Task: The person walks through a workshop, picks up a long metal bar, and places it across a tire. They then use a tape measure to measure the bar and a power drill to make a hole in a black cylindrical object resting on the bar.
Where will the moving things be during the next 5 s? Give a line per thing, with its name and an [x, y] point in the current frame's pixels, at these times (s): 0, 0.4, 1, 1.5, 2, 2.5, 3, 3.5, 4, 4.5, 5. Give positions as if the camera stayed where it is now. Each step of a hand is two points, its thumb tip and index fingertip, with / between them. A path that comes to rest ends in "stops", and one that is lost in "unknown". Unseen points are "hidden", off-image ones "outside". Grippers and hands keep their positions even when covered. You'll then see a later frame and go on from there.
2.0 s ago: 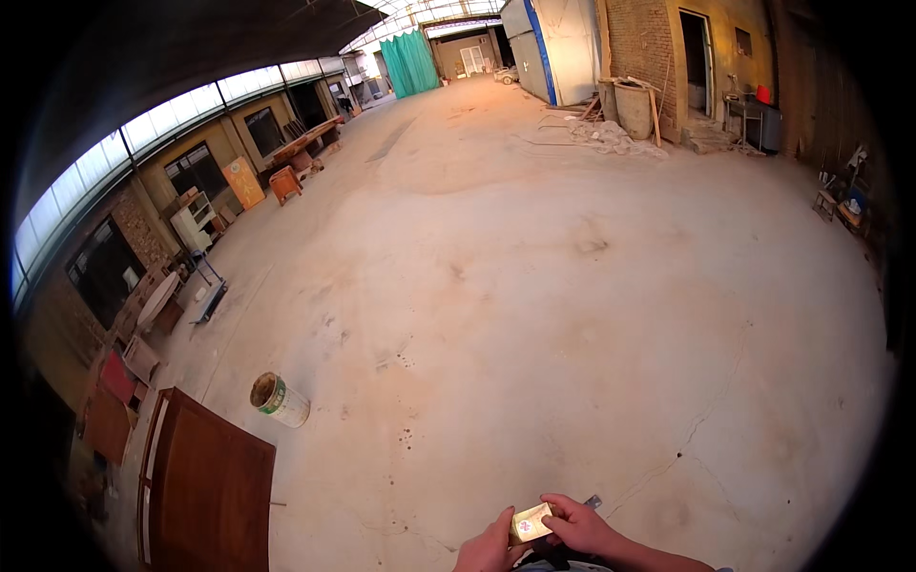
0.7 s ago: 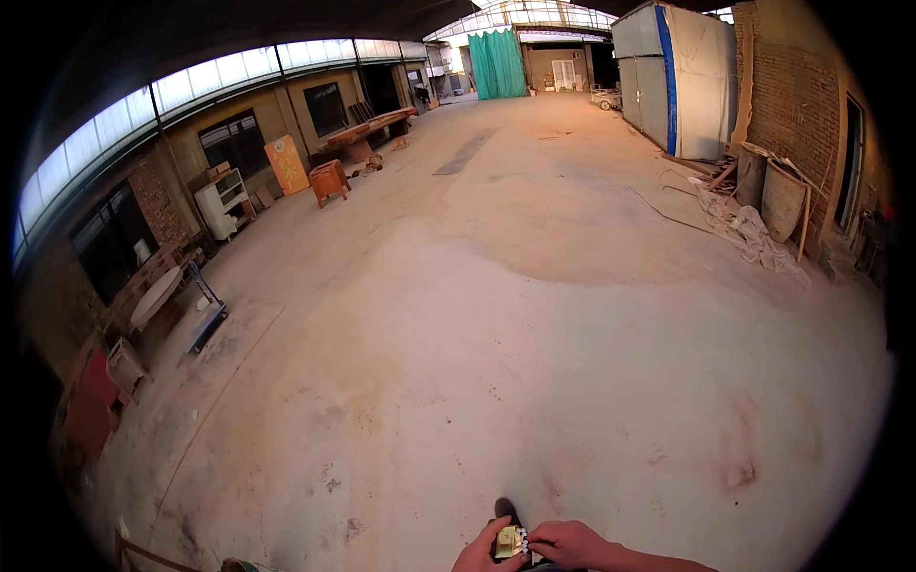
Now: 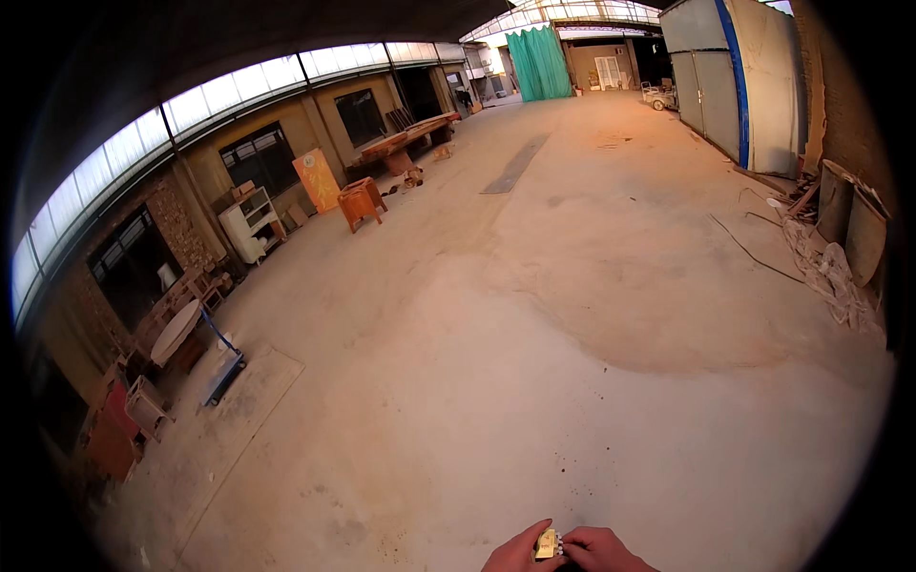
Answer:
gold cigarette pack: [548, 545] [515, 352] [487, 228] [496, 187] [500, 164] [497, 150] hidden hidden hidden hidden hidden
white cigarette: hidden [527, 346] [529, 190] hidden hidden hidden hidden hidden hidden hidden hidden
left hand: [559, 557]/[542, 521] [522, 356]/[512, 343] [482, 221]/[485, 228] [496, 183]/[497, 187] [499, 163]/[499, 165] [497, 150]/[498, 151] [489, 133]/[493, 137] [476, 122]/[479, 126] [474, 117]/[475, 119] [466, 117]/[467, 119] [466, 117]/[467, 118]
right hand: [562, 547]/[561, 546] [525, 347]/[523, 350] [529, 190]/[526, 188] [493, 139]/[493, 136] [501, 124]/[500, 123] [531, 167]/[533, 169] [533, 165]/[533, 168] [522, 154]/[522, 156] [510, 147]/[510, 149] [502, 140]/[502, 141] [495, 137]/[496, 139]

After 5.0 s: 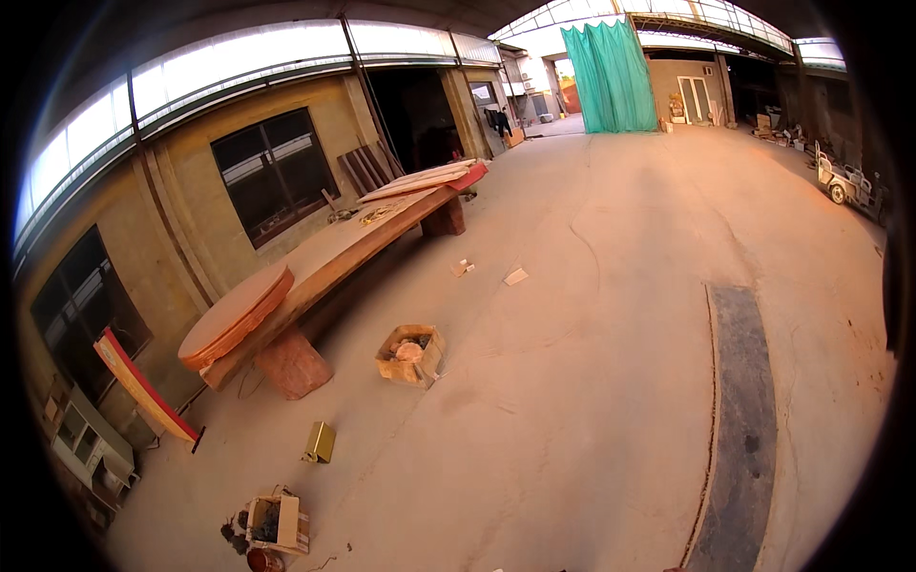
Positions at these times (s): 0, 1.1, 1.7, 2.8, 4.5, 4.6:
left hand: outside [496, 311]/[496, 317] [508, 229]/[509, 233] [515, 188]/[515, 191] [480, 167]/[481, 167] [479, 166]/[480, 166]
right hand: outside [599, 294]/[599, 299] [596, 270]/[595, 277] [577, 211]/[578, 214] [488, 133]/[488, 136] [485, 133]/[486, 136]

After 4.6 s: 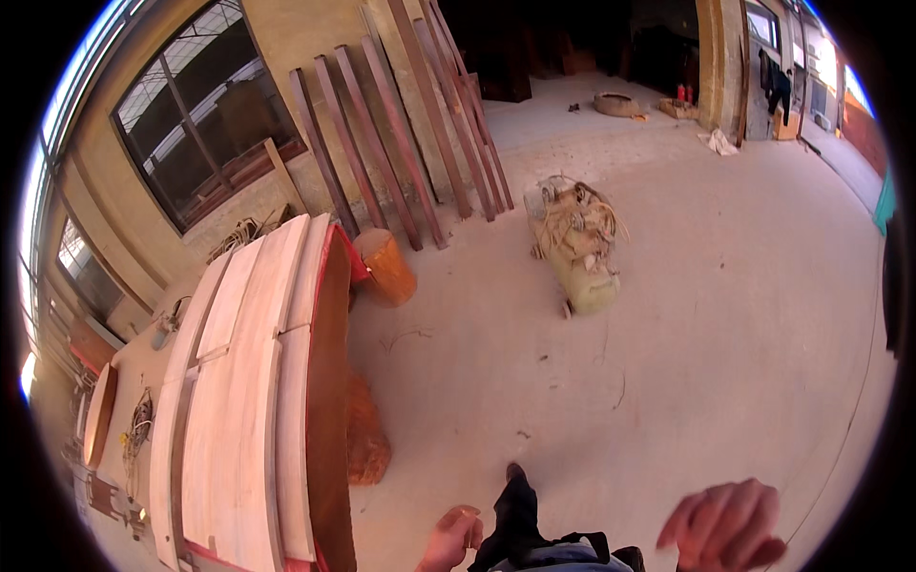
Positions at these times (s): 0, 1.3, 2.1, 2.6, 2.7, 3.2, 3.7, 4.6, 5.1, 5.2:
yellow lighter: hidden [460, 170] [413, 148] [421, 133] [428, 145] hidden hidden hidden hidden hidden
left hand: [469, 515]/[476, 514] [472, 173]/[467, 160] [420, 150]/[418, 142] [429, 136]/[427, 127] [433, 144]/[432, 143] [424, 197]/[425, 206] [434, 162]/[435, 168] [488, 147]/[489, 153] [465, 117]/[457, 118] [459, 114]/[447, 113]
right hand: [742, 550]/[696, 556] [615, 316]/[612, 323] [559, 282]/[557, 290] [539, 265]/[537, 271] [533, 251]/[531, 257] [533, 218]/[535, 224] [511, 192]/[513, 199] [576, 164]/[577, 170] [573, 150]/[572, 153] [570, 140]/[569, 142]

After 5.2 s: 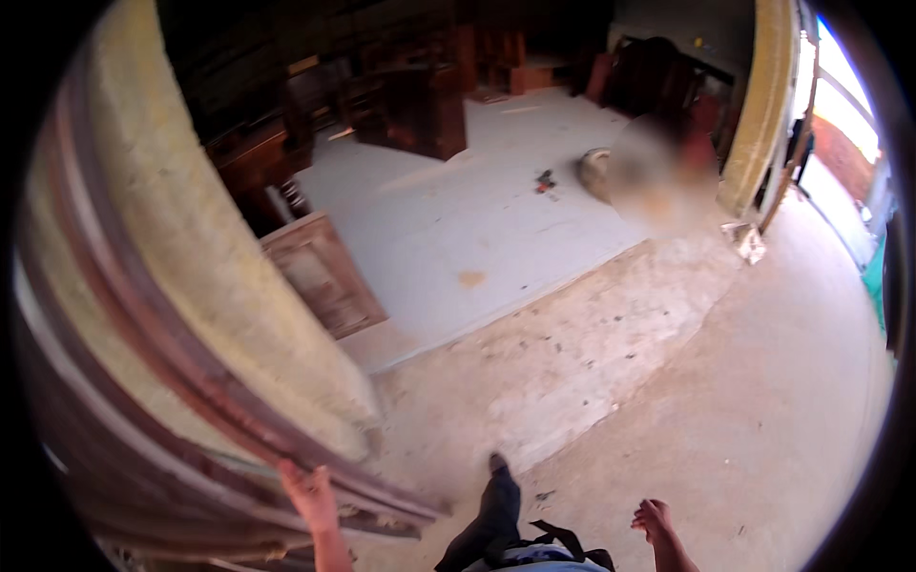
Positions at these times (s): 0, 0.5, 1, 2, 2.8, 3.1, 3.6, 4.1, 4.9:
long reddish-brown bar: [169, 343] hidden hidden [599, 164] [648, 165] [655, 155] [639, 115] [639, 131] [637, 153]
left hand: [320, 473]/[285, 461] [301, 444]/[285, 449] [368, 435]/[349, 428] [597, 242]/[583, 247] [632, 171]/[621, 172] [632, 157]/[625, 161] [626, 143]/[626, 146] [626, 154]/[630, 156] [618, 166]/[621, 169]
right hand: [643, 503]/[639, 509] [613, 405]/[609, 413] [598, 356]/[598, 367] [687, 266]/[682, 275] [686, 196]/[688, 196] [681, 176]/[682, 170] [683, 167]/[686, 162] [682, 182]/[683, 180] [661, 196]/[665, 196]

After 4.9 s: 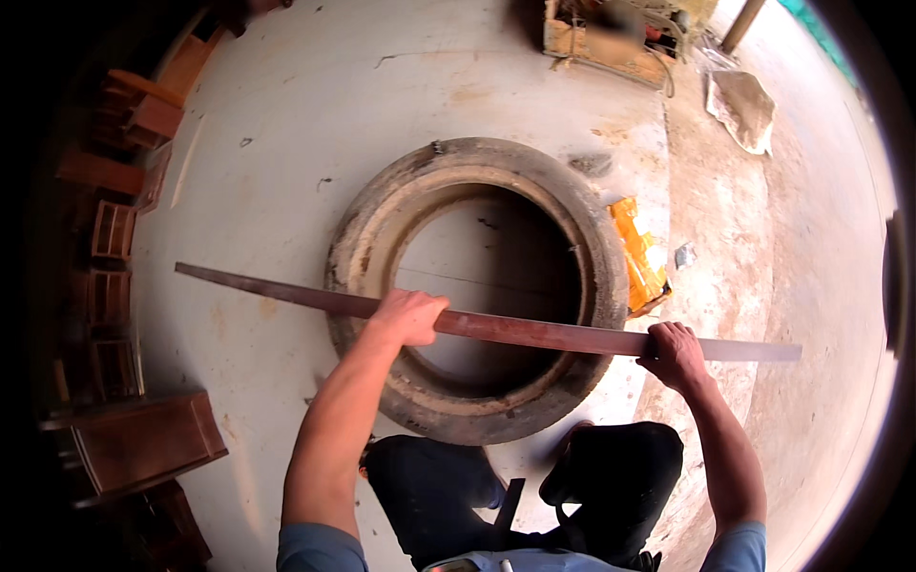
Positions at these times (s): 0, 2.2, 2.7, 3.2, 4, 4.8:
long reddish-brown bar: [479, 326] [422, 303] [295, 327] [166, 414] [179, 428] [260, 375]
left hand: [425, 328]/[439, 312] [377, 285]/[395, 288] [278, 308]/[306, 270] [165, 345]/[166, 320] [164, 361]/[176, 326] [238, 334]/[260, 309]

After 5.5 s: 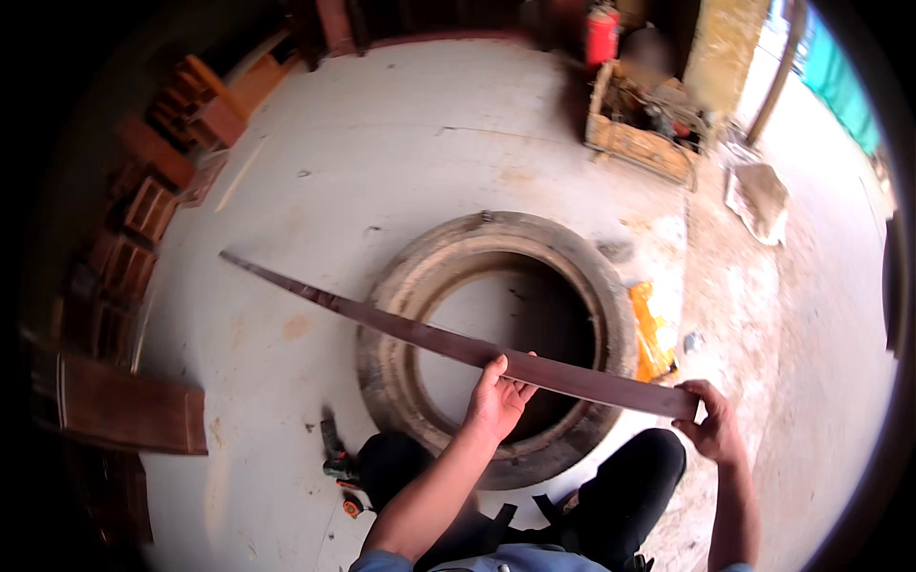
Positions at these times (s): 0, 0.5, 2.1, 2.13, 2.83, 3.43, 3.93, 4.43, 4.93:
long reddish-brown bar: [479, 353] [548, 364] [558, 413] [559, 411] [558, 414] [553, 410] [550, 406] [540, 395] [518, 385]
black cylindrical leg with metal plate: hidden hidden hidden hidden [652, 376] [675, 334] [725, 327] [686, 348] [587, 364]
orange taped parcel: [651, 332] [651, 332] [651, 332] [651, 332] [647, 329] [665, 321] [675, 331] stops
left hand: [500, 355]/[519, 356] [531, 400]/[528, 383] [594, 435]/[605, 412] [595, 435]/[605, 412] [593, 436]/[607, 411] [597, 431]/[609, 410] [603, 433]/[610, 410] [615, 406]/[614, 384] [586, 389]/[592, 366]
right hand: [674, 429]/[683, 390] [724, 416]/[733, 385] [661, 388]/[657, 385] [661, 387]/[657, 384] [654, 374]/[655, 372] [682, 314]/[674, 318] [756, 322]/[744, 327] [705, 428]/[695, 428] [616, 459]/[607, 450]

